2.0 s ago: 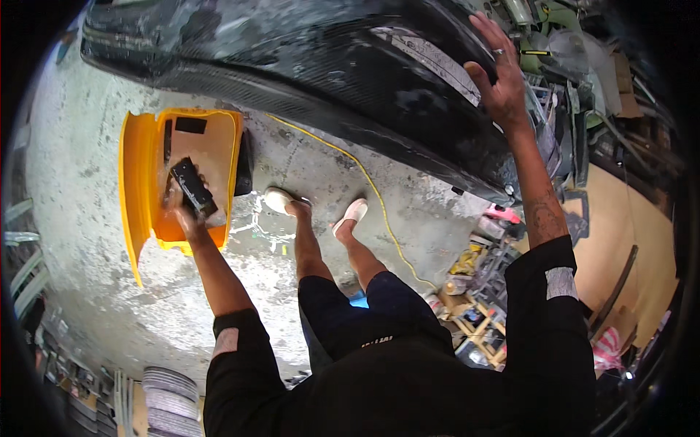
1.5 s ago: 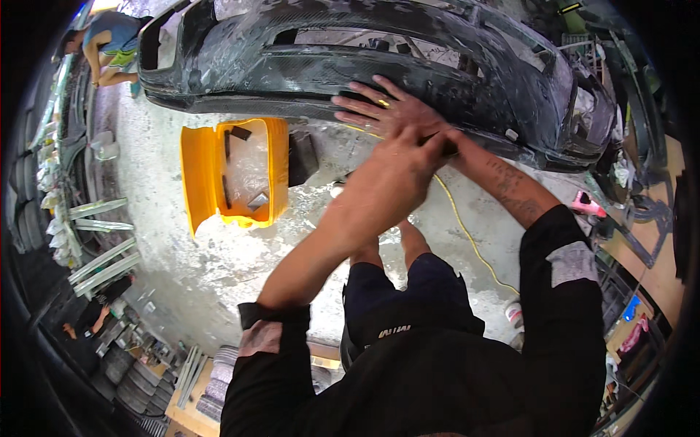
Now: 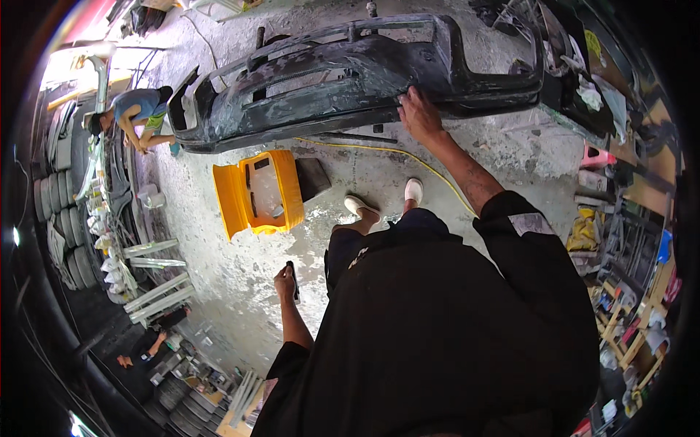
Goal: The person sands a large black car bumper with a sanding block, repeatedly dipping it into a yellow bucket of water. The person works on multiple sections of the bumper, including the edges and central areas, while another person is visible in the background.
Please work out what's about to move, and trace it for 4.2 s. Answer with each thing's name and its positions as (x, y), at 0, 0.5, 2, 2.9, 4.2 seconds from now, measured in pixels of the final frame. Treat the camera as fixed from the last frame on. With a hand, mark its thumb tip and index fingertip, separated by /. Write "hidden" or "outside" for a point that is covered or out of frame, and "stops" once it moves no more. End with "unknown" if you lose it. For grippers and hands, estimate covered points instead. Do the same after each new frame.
black sanding block wrapped in sandpaper: (292, 280) (275, 132) (282, 102) stops
small white soap-like piece: (411, 90) hidden (436, 115) (467, 118) (444, 120)
left hand: (290, 265)/(288, 266) (278, 139)/(273, 124) (290, 111)/(288, 93) stops
right hand: (398, 109)/(399, 100) (394, 100)/(415, 103) (434, 111)/(444, 115) (463, 114)/(469, 118) (440, 115)/(446, 118)

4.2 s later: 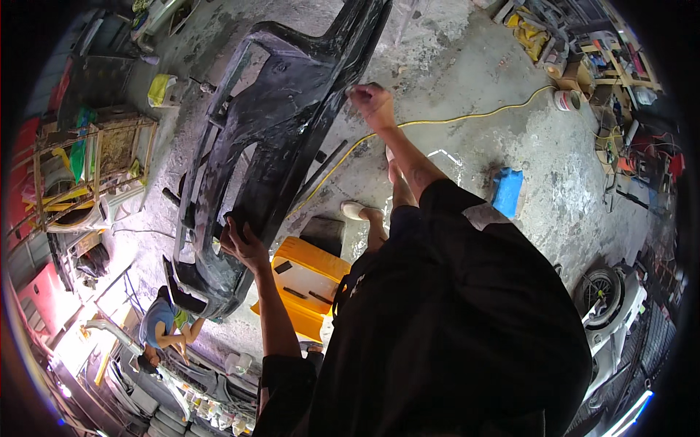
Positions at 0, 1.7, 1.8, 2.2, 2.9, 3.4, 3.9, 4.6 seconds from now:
black sanding block wrapped in sandpaper: (231, 225) (270, 272) (292, 286) (330, 295) (315, 257) (297, 207) (327, 147) (369, 104)
small white soap-like piece: (351, 93) hidden hidden (274, 181) stops
left hand: (246, 224)/(230, 217) (279, 271)/(264, 266) (296, 286)/(283, 280) (332, 295)/(326, 298) (311, 273)/(302, 276) (312, 215)/(290, 201) (345, 144)/(317, 140) (367, 95)/(358, 115)
right hand: (344, 93)/(351, 88) (272, 174)/(256, 160) (255, 183)/(236, 171) (235, 189)/(203, 182) (228, 192)/(202, 181) (232, 197)/(200, 192) (293, 128)/(244, 109) (287, 129)/(234, 109)

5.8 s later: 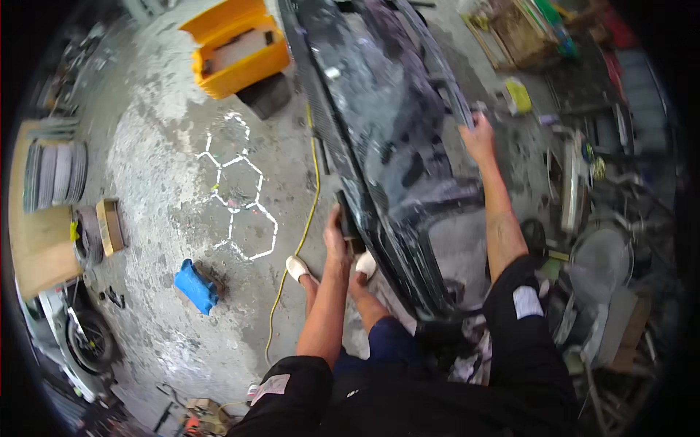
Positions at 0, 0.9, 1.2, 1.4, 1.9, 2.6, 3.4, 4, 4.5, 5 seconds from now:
black sanding block wrapped in sandpaper: (349, 221) (344, 226) (316, 218) (342, 223) (352, 210) (321, 133) (304, 122) (339, 173) (326, 133) (343, 188)
left hand: (335, 204)/(349, 200) (330, 202)/(343, 198) (306, 204)/(301, 193) (353, 229)/(327, 209) (359, 214)/(340, 190) (347, 153)/(325, 128) (324, 131)/(300, 113) (351, 174)/(335, 149) (343, 141)/(317, 119) (354, 180)/(336, 158)
right hand: (459, 121)/(469, 114) (459, 118)/(474, 102) (378, 66)/(400, 31) (356, 56)/(390, 22) (382, 53)/(398, 20) (379, 57)/(391, 21) (377, 58)/(388, 24) (378, 57)/(396, 20) (372, 55)/(389, 18) (366, 56)/(387, 20)

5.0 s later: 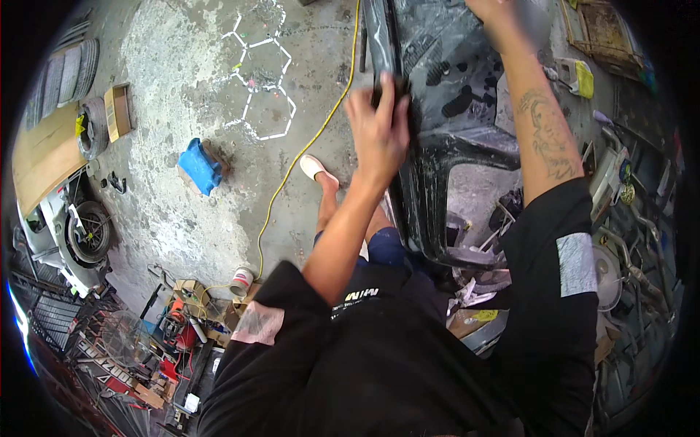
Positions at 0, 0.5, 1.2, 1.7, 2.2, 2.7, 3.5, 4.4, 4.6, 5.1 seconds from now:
black sanding block wrapped in sandpaper: (392, 96) (382, 95) (394, 96) (393, 5) (387, 76) outside hidden (371, 79) (380, 31) (378, 93)
left hand: (406, 91)/(393, 62) (398, 101)/(391, 74) (403, 108)/(398, 81) (412, 20)/outside (399, 81)/(391, 51) outside outside (378, 91)/(396, 62) (381, 56)/(399, 23) (388, 100)/(397, 69)
right hand: outside outside outside outside outside outside (478, 0)/outside outside stops

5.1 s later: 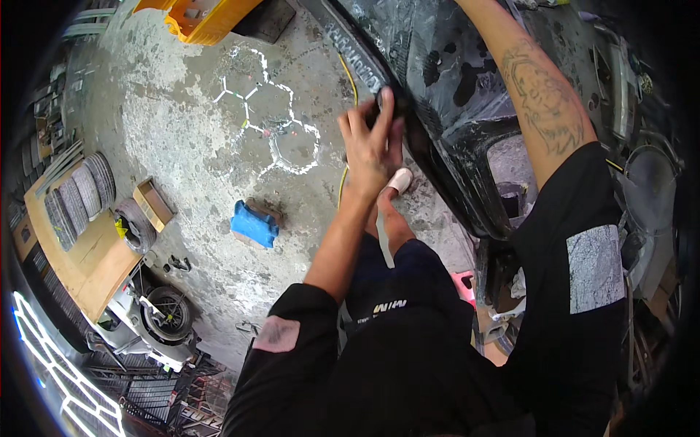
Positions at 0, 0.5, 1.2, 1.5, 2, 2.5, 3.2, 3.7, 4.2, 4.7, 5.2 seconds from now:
black sanding block wrapped in sandpaper: (383, 110) (381, 83) (362, 47) (398, 121) (342, 55) (354, 72) (371, 87) (321, 57) (383, 81) (407, 101) (343, 54)
left hand: (395, 111)/(388, 80) (400, 83)/(372, 54) (382, 44)/(349, 25) (414, 131)/(386, 108) (369, 60)/(337, 41) (375, 70)/(345, 54) (391, 83)/(359, 72) (334, 53)/(302, 47) (403, 79)/(368, 61) (426, 109)/(401, 86) (365, 49)/(333, 33)

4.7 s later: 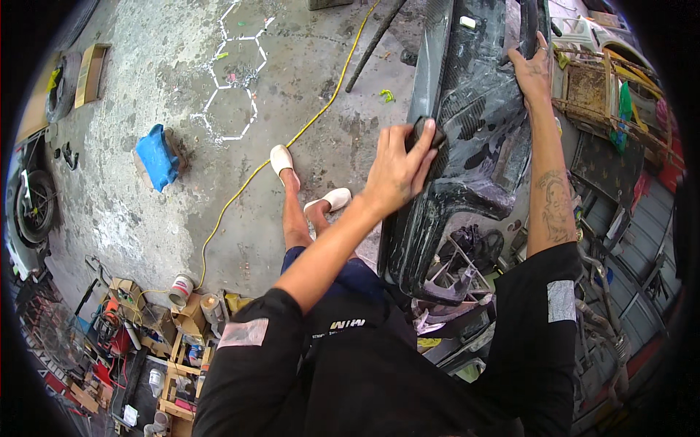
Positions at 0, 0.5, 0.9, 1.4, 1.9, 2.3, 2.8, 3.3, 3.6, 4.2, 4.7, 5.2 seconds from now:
black sanding block wrapped in sandpaper: (427, 135) (411, 64) (404, 64) (283, 63) outside outside outside (421, 80) (416, 77) (347, 118) (354, 123) (338, 132)
left hand: (432, 152)/(436, 122) (428, 75)/(425, 45) (421, 73)/(415, 45) (277, 37)/(281, 37) outside outside outside (408, 92)/(443, 68) (402, 102)/(432, 80) (356, 90)/(354, 82) (350, 91)/(371, 100) (344, 117)/(344, 98)
right hand: (509, 47)/(538, 32) (503, 37)/(532, 21) (500, 38)/(528, 22) (495, 43)/(530, 26) (519, 77)/(540, 46) (509, 69)/(536, 45) (503, 47)/(537, 35) (501, 43)/(530, 30) (495, 32)/(524, 24) (500, 29)/(538, 27) (497, 40)/(532, 29) (381, 118)/(397, 100)

